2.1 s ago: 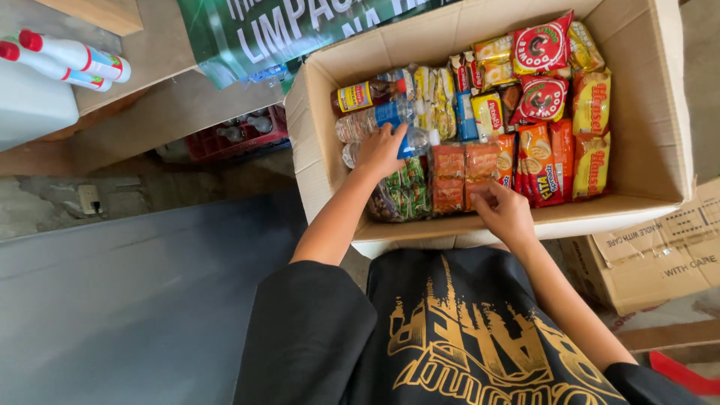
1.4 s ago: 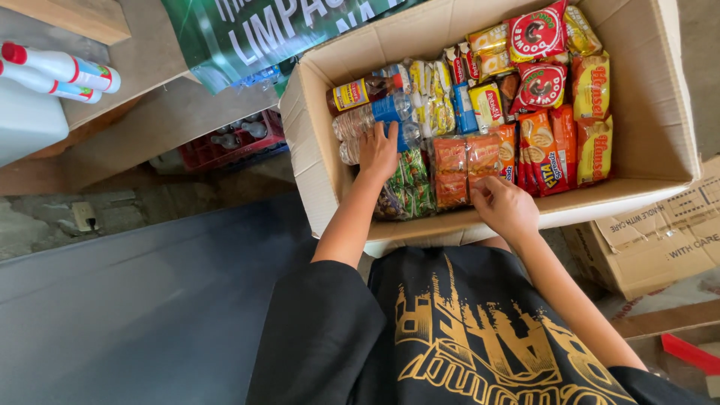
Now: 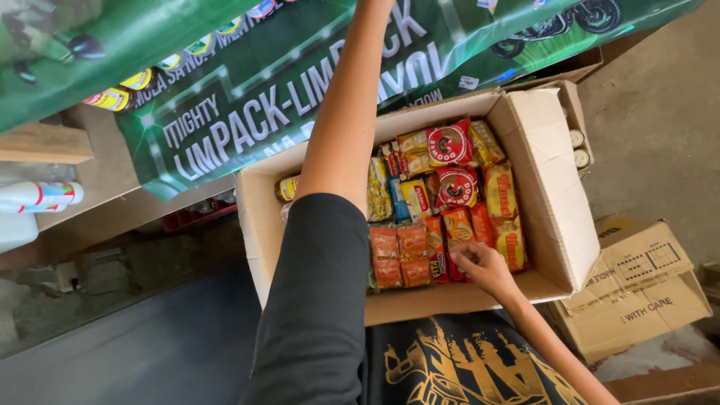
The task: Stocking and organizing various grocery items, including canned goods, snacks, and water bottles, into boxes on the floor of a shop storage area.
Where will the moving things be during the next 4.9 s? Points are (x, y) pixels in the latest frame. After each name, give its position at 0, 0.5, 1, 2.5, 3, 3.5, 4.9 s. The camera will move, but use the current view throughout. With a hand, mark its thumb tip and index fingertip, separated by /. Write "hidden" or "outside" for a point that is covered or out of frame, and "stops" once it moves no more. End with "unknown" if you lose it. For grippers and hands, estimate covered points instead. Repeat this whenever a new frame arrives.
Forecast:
clear water bottle with blue label: hidden hidden hidden (374, 244) (372, 249) (371, 251) (364, 258)
right hand: (455, 255)/(454, 252) (454, 255)/(454, 250) (451, 250)/(451, 245) (403, 242)/(403, 225) (404, 245)/(409, 232) (423, 252)/(427, 246) (439, 240)/(442, 235)

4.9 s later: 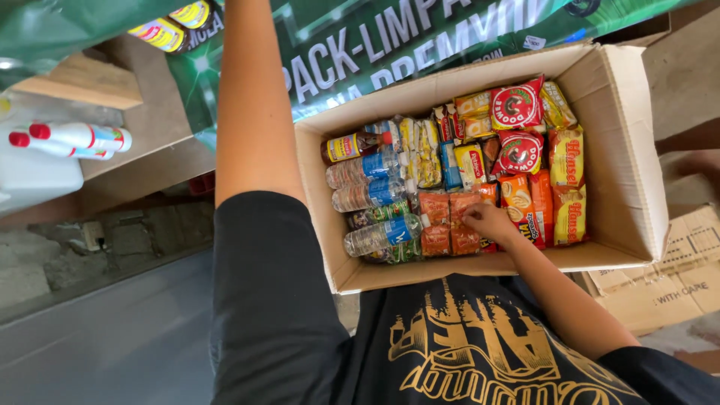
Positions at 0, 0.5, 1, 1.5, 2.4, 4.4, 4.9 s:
cloudy bottle with yellow cap: hidden hidden hidden (393, 179) (442, 247) stops
right hand: (463, 220)/(466, 216) (465, 218)/(467, 215) (465, 217)/(467, 213) (445, 215)/(456, 181) (470, 263)/(455, 221) (470, 230)/(472, 221) (470, 227)/(472, 218)

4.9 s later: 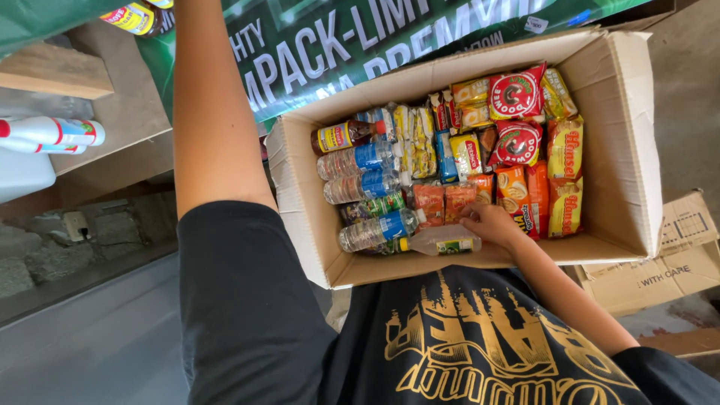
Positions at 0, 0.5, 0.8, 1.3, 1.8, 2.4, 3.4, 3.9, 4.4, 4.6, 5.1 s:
cloudy bottle with yellow cap: hidden hidden (349, 149) (421, 222) (432, 209) (429, 209) (442, 218) stops
cloudy bottle with yellow cap: hidden hidden hidden hidden hidden hidden hidden outside outside outside (377, 200)
right hand: (461, 222)/(464, 213) (460, 220)/(462, 210) (450, 207)/(454, 190) (430, 239)/(432, 194) (451, 225)/(445, 187) (444, 227)/(443, 185) (468, 221)/(475, 198) (470, 222)/(478, 201) (468, 217)/(474, 199) (467, 216)/(471, 198) (424, 230)/(431, 186)

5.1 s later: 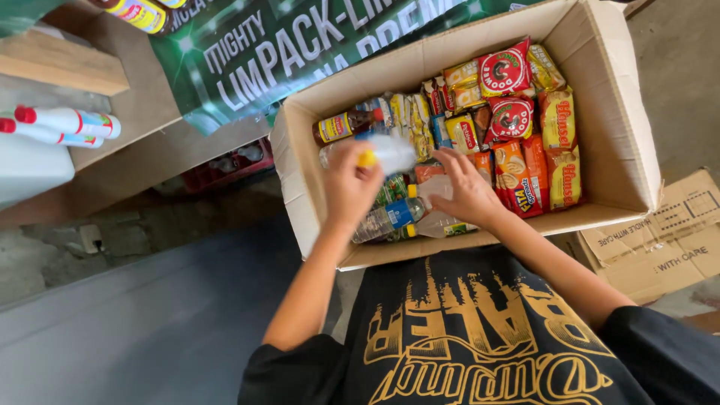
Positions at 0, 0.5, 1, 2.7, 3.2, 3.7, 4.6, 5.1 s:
cloudy bottle with yellow cap: (388, 154) (436, 189) (435, 149) (433, 137) stops
brown sauce bottle with red cap: hidden hidden hidden hidden hidden hidden (424, 181) (428, 114)
left hand: (376, 161)/(370, 148) (425, 210)/(419, 188) (404, 243)/(387, 222) unknown
right hand: (433, 195)/(438, 150) (436, 209)/(433, 169) (451, 164)/(445, 129) (485, 191)/(492, 168) (482, 194)/(489, 174) (476, 192)/(485, 167) (430, 200)/(427, 162) (446, 135)/(443, 104)

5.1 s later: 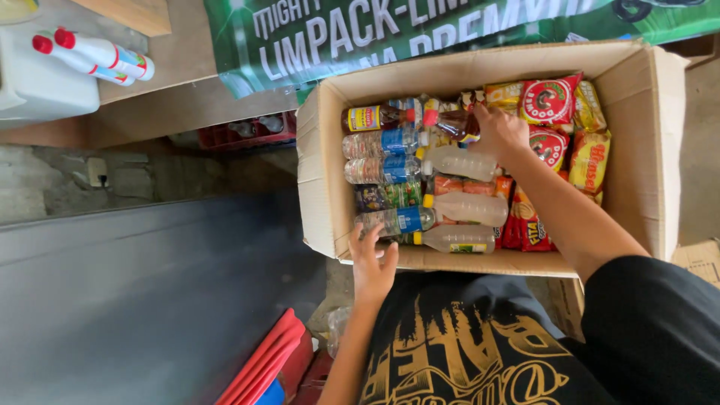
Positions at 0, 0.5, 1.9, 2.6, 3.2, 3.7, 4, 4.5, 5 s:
brown sauce bottle with red cap: (459, 123) (451, 126) (456, 105) stops
brown sauce bottle with red cap: hidden hidden hidden hidden outside (421, 141) (443, 160) (464, 99) (471, 74)
left hand: (395, 246)/(381, 224) (384, 260)/(369, 243) outside outside outside (406, 168)/(399, 153) (432, 193)/(423, 174) (416, 214)/(400, 189) (396, 242)/(385, 227)
right hand: (471, 147)/(476, 115) (473, 143)/(474, 117) (473, 229)/(480, 221) (476, 224)/(482, 219) (474, 220)/(479, 215) (442, 193)/(452, 156) (438, 203)/(438, 158) (443, 140)/(450, 117) (472, 74)/(481, 76)

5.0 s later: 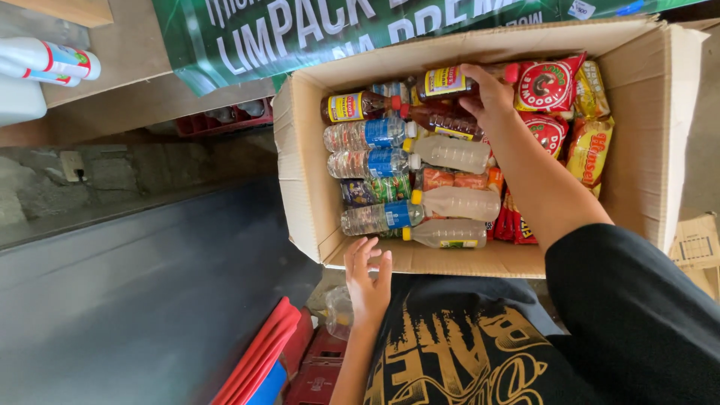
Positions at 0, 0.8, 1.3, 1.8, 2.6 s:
brown sauce bottle with red cap: (461, 80) (450, 67) stops
left hand: (388, 255)/(376, 239) (386, 249)/(380, 238) (420, 225)/(414, 188) (397, 162)/(401, 121) (492, 174)/(510, 150)
right hand: (466, 66)/(476, 67) (476, 102)/(467, 105) (466, 186)/(468, 180) (450, 219)/(451, 212) (515, 239)/(514, 234)

